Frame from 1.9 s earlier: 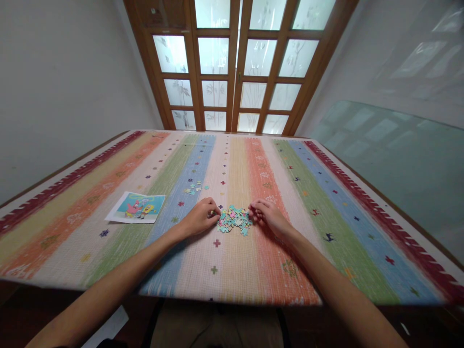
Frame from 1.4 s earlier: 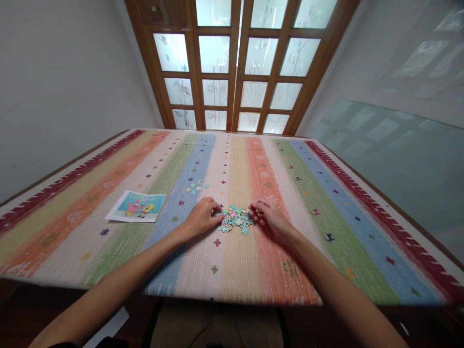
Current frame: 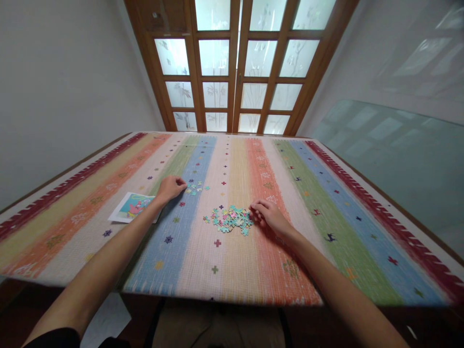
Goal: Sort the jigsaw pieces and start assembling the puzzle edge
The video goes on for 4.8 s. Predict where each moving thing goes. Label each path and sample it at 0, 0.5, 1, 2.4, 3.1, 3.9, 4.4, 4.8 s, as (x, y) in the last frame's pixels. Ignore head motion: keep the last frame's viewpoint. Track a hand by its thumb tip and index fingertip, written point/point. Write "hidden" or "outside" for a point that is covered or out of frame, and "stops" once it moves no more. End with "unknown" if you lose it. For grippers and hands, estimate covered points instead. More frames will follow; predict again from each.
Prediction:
teal jigsaw piece: hidden hidden (227, 213) (208, 199) (182, 191) stops
pale turquoise jigsaw piece: hidden hidden hidden hidden hidden hidden (242, 217) (223, 212)
left hand: (186, 186)/(186, 188) (209, 198)/(215, 198) (227, 214)/(232, 215) (207, 200)/(205, 201) (181, 191)/(181, 192) (234, 219)/(235, 207) (242, 223)/(243, 217) (225, 217)/(225, 212)
right hand: (250, 204)/(252, 213) (247, 214)/(238, 212) (246, 214)/(239, 213) (247, 215)/(245, 215) (247, 212)/(247, 213) (245, 217)/(244, 214) (243, 220)/(244, 217) (251, 205)/(246, 214)

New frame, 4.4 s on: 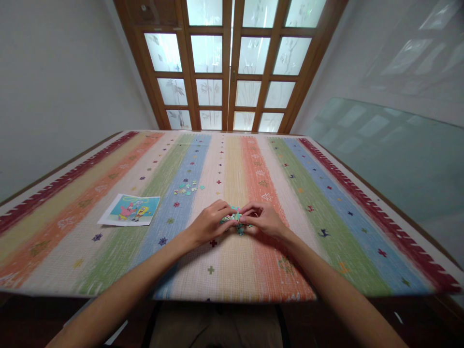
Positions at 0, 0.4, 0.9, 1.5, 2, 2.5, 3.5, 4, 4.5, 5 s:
pale turquoise jigsaw piece: (236, 217) (218, 212) (172, 184) stops
left hand: (237, 222)/(238, 216) (220, 216)/(220, 211) (175, 189)/(173, 187) (170, 188)/(172, 184) (220, 211)/(224, 208) (227, 215)/(230, 214) (228, 220)/(234, 218) (230, 218)/(237, 215) (228, 219)/(234, 218) (229, 219)/(233, 220)
right hand: (238, 219)/(239, 216) (245, 204)/(241, 213) (245, 202)/(243, 214) (245, 200)/(244, 212) (241, 210)/(239, 210) (244, 208)/(244, 211) (245, 215)/(235, 216) (249, 213)/(241, 215) stops

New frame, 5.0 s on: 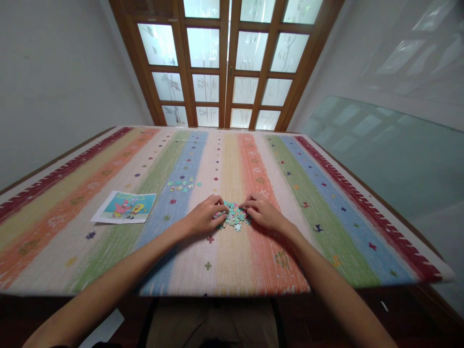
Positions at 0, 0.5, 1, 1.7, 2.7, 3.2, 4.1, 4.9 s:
teal jigsaw piece: hidden hidden hidden (240, 205) (239, 203) (187, 196) (173, 196) hidden
left hand: (226, 215)/(230, 216) (226, 208)/(233, 211) (239, 209)/(242, 207) (240, 209)/(241, 209) (238, 207)/(239, 204) (187, 198)/(186, 196) (173, 200)/(174, 198) (210, 230)/(215, 228)
right hand: (248, 208)/(238, 211) (249, 207)/(240, 211) (256, 198)/(249, 201) (250, 202)/(245, 204) (243, 203)/(245, 209) (246, 198)/(245, 201) (245, 199)/(248, 206) (242, 207)/(244, 213)

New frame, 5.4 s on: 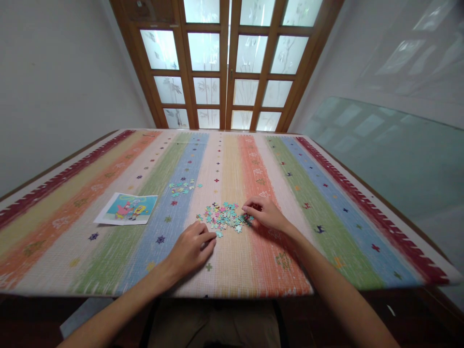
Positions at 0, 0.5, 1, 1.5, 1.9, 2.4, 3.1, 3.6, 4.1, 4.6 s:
turquoise jigsaw piece: (219, 234) (217, 235) (199, 228) (198, 226) (185, 201) (180, 196) hidden hidden hidden hidden
left hand: (214, 240)/(218, 241) (214, 238)/(216, 239) (195, 231)/(197, 230) (194, 226)/(192, 228) (182, 201)/(181, 204) (180, 196)/(180, 197) (229, 227)/(234, 220) (233, 221)/(234, 224) (234, 217)/(232, 218) (233, 224)/(236, 217)
right hand: (243, 208)/(244, 214) (243, 208)/(244, 214) (243, 208)/(244, 214) (243, 208)/(244, 214) (243, 209)/(244, 215) (243, 209)/(244, 215) (242, 210)/(243, 215) (241, 213)/(242, 217) (237, 217)/(239, 223) (237, 218)/(240, 224)

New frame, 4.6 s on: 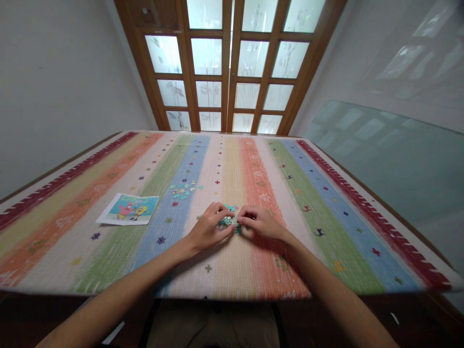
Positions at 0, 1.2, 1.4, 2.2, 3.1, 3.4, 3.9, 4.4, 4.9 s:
pale green jigsaw piece: (234, 220) (169, 195) (169, 196) (169, 196) (169, 196) (169, 196) (169, 196) (169, 196) hidden
light blue jigsaw piece: hidden hidden hidden (239, 232) (239, 237) (234, 238) (232, 240) (217, 230) (191, 197)
left hand: (233, 226)/(236, 219) (170, 197)/(168, 196) (170, 198)/(168, 196) (219, 235)/(224, 232) (238, 241)/(238, 241) (233, 243)/(234, 239) (231, 242)/(230, 242) (214, 227)/(215, 229) (189, 197)/(190, 197)
right hand: (237, 220)/(240, 226) (240, 213)/(242, 222) (240, 212)/(242, 222) (244, 234)/(238, 232) (252, 234)/(243, 237) (246, 233)/(242, 232) stops

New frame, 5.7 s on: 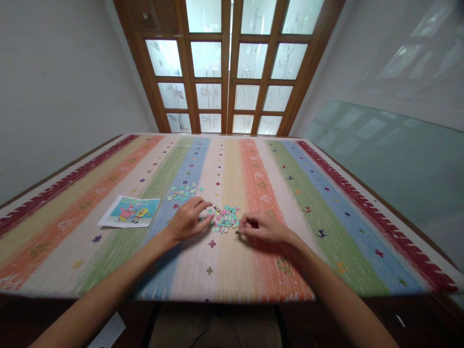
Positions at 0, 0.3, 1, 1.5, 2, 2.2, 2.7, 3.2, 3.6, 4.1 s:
teal patterned jigsaw piece: (238, 232) (237, 233) (228, 233) (231, 232) (179, 206) (176, 206) (172, 202) stops
multicolored jigsaw piece: hidden hidden hidden hidden hidden hidden hidden hidden (233, 223) (215, 213)
left hand: (211, 214)/(212, 207) (236, 236)/(238, 231) (226, 236)/(227, 232) (229, 234)/(229, 237) (179, 207)/(181, 209) (173, 209)/(176, 210) (173, 205)/(175, 206) (228, 223)/(229, 218) (234, 228)/(233, 225) (215, 215)/(215, 220)
right hand: (241, 233)/(241, 234) (238, 234)/(240, 236) (243, 216)/(240, 219) (245, 213)/(241, 215) (244, 215)/(240, 217) (244, 215)/(240, 218) (244, 217)/(240, 219) (246, 230)/(244, 231) stops

